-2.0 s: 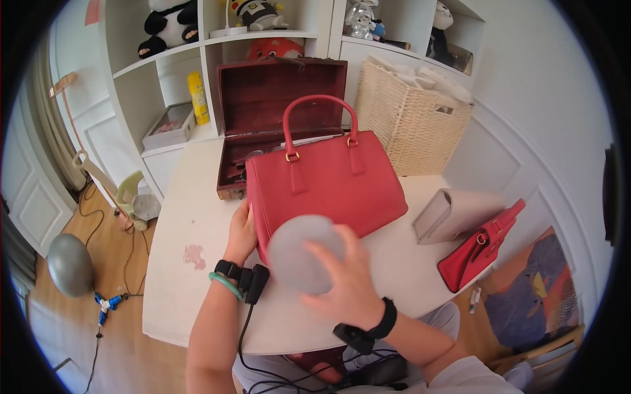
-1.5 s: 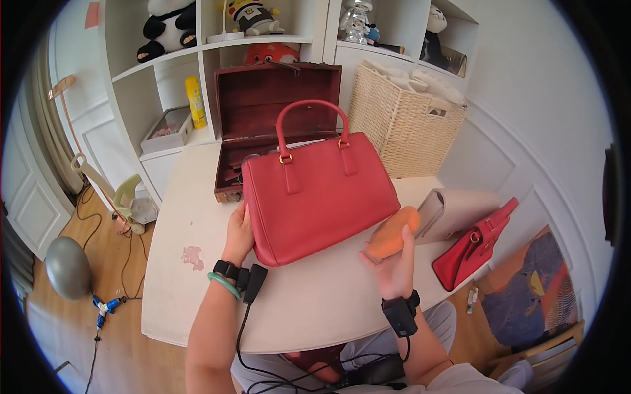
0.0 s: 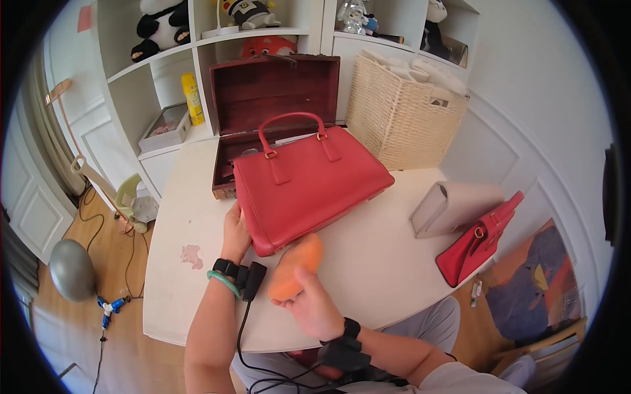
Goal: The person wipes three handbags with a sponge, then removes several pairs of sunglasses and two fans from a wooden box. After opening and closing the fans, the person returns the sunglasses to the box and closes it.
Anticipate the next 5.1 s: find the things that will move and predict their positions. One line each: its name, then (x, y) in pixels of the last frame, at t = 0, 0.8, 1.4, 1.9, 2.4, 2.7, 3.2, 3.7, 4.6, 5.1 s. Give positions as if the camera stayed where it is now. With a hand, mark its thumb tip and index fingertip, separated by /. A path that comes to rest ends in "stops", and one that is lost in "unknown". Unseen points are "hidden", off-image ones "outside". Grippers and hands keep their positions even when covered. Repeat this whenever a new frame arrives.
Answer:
red leather tote handbag: (311, 187) (301, 191) (302, 210) (319, 203) (361, 192) (372, 187) (403, 181) (424, 173) stops
round orange and gray sponge: (296, 266) (390, 203) (389, 170) (375, 239) (361, 274) (363, 275) (362, 279) (366, 268) (358, 267) (349, 269)
left hand: (248, 200)/(255, 197) (233, 203)/(242, 196) (231, 203)/(236, 191) (254, 198)/(259, 192) (304, 207)/(304, 187) (316, 200)/(316, 183) (362, 185)/(364, 179) (391, 178)/(396, 174) (314, 135)/(313, 132) (232, 172)/(231, 170)
right hand: (296, 270)/(288, 259) (404, 193)/(385, 202) (395, 163)/(379, 172) (378, 264)/(379, 239) (369, 301)/(363, 264) (370, 305)/(365, 266) (369, 309)/(365, 268) (368, 298)/(371, 258) (356, 298)/(368, 256) (348, 297)/(361, 257)

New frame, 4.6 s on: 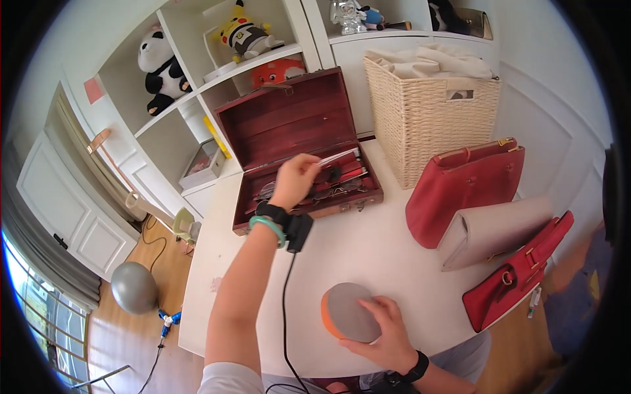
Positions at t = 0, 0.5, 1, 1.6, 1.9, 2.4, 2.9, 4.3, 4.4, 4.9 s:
round orange and gray sponge: (351, 313) (348, 312) (384, 284) (486, 194) stops
red-lens round sunglasses: hidden (323, 179) (323, 179) (323, 179) (323, 179) (323, 179) (317, 178) (275, 219) (262, 226) (264, 252)
left hand: (316, 167)/(317, 162) (245, 213)/(246, 210) (244, 220)/(242, 216) (242, 221)/(240, 217) (241, 222)/(240, 218) (239, 221)/(230, 212) (241, 222)/(232, 214) (236, 232)/(232, 221) (240, 238)/(238, 223) (254, 248)/(260, 239)
right hand: (345, 343)/(364, 302) (340, 341)/(358, 302) (374, 313)/(391, 277) (476, 209)/(499, 193) (469, 202)/(498, 193) (382, 208)/(392, 189) (335, 164)/(332, 160) (302, 218)/(304, 216) (291, 225)/(292, 224) (291, 252)/(292, 252)

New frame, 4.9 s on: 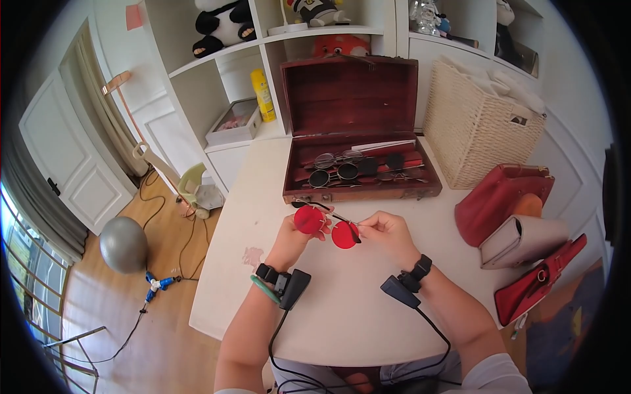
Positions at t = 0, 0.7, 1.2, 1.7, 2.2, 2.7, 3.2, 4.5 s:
dark-framed clear round glasses: (394, 176) (394, 176) (394, 176) (394, 176) (395, 174) (398, 172) (404, 167) (322, 254)
left hand: (320, 219)/(327, 211) (286, 225)/(294, 217) (289, 222)/(295, 215) (288, 222)/(295, 214) (289, 221)/(296, 214) (289, 222)/(296, 214) (292, 220)/(297, 214) (295, 234)/(301, 223)
right hand: (361, 230)/(361, 229) (365, 199)/(364, 195) (417, 165)/(415, 160) (425, 175)/(421, 169) (413, 171)/(415, 170) (417, 167)/(421, 170) (423, 158)/(425, 161) (353, 246)/(354, 248)

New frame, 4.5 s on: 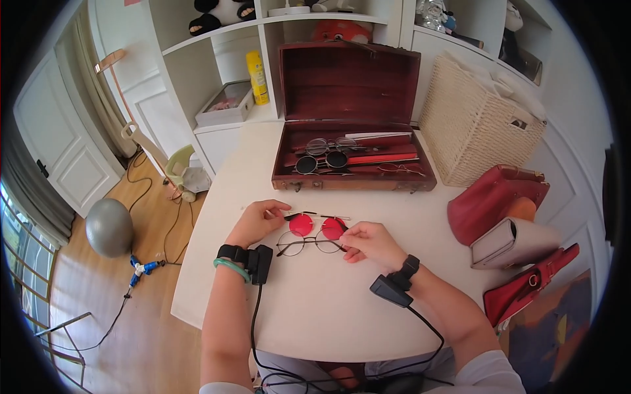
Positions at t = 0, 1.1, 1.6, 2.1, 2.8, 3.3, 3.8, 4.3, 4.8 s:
dark-framed clear round glasses: (310, 243) (299, 236) stops
silver-rimmed dark round sunglasses: (320, 163) (320, 163) (320, 163) (319, 163) (340, 176) (337, 270) (305, 257) (305, 244) (307, 243)
left hand: (282, 221)/(289, 211) (284, 211)/(284, 210) (278, 207)/(282, 206) stops
right hand: (343, 237)/(344, 239) (407, 167)/(406, 163) (352, 157)/(352, 155) (324, 162)/(324, 158) (341, 175)/(347, 178) (340, 276)/(349, 274) (309, 260)/(316, 259) (308, 247)/(313, 246) (373, 156)/(376, 154)

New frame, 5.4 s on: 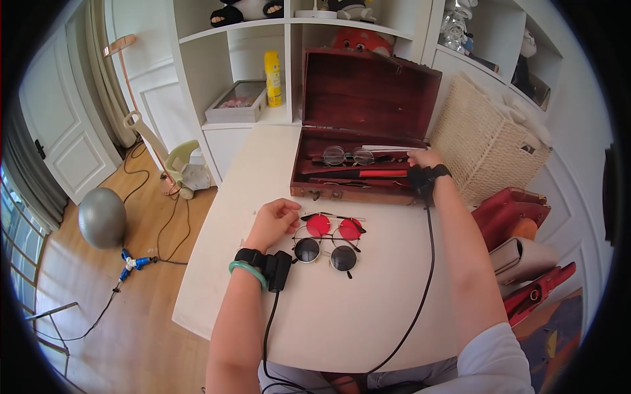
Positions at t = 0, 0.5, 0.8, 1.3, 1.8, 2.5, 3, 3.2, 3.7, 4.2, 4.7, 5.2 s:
black round sunglasses: (396, 160) (395, 164) (404, 212) (423, 221) (410, 226) (400, 231) stops
silver-framed clear round glasses: (348, 157) (348, 157) (348, 157) (348, 157) (348, 157) (348, 157) (348, 157) (348, 157) (338, 156) (333, 155) stops
right hand: (408, 150)/(409, 157) (419, 164)/(420, 168) (438, 212)/(437, 220) (448, 232)/(447, 238) (434, 232)/(431, 236) (424, 232)/(419, 243) (380, 155)/(379, 157) (371, 155)/(375, 160) (363, 156)/(370, 157) (351, 164)/(359, 151) (346, 165)/(351, 150) (345, 156)/(349, 153)

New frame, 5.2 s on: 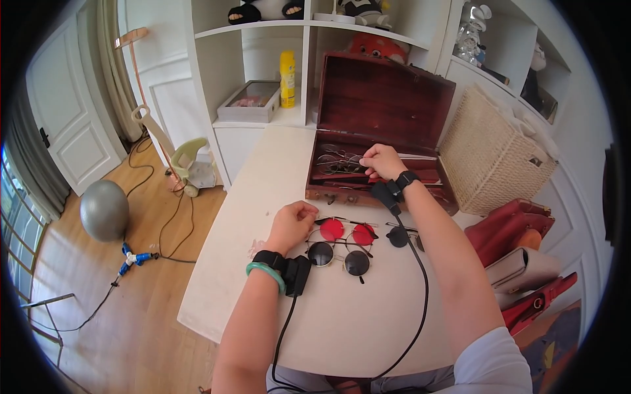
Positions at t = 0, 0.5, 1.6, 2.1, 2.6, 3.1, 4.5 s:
silver-framed clear round glasses: (345, 163) (393, 169) (409, 261) stops
thin wire clear glasses: (333, 155) (333, 155) (333, 155) (333, 155) (333, 155) (334, 161) (413, 288)
left hand: (314, 215)/(315, 214) (312, 215)/(315, 214) (313, 215)/(315, 213) (324, 184)/(320, 185) (345, 154)/(346, 148) (342, 151)/(336, 151) (428, 276)/(423, 270)
right hand: (361, 162)/(365, 159) (421, 178)/(419, 180) (435, 253)/(435, 253) (438, 248)/(437, 248) (438, 246)/(436, 249) (440, 244)/(437, 248) (444, 239)/(439, 247)

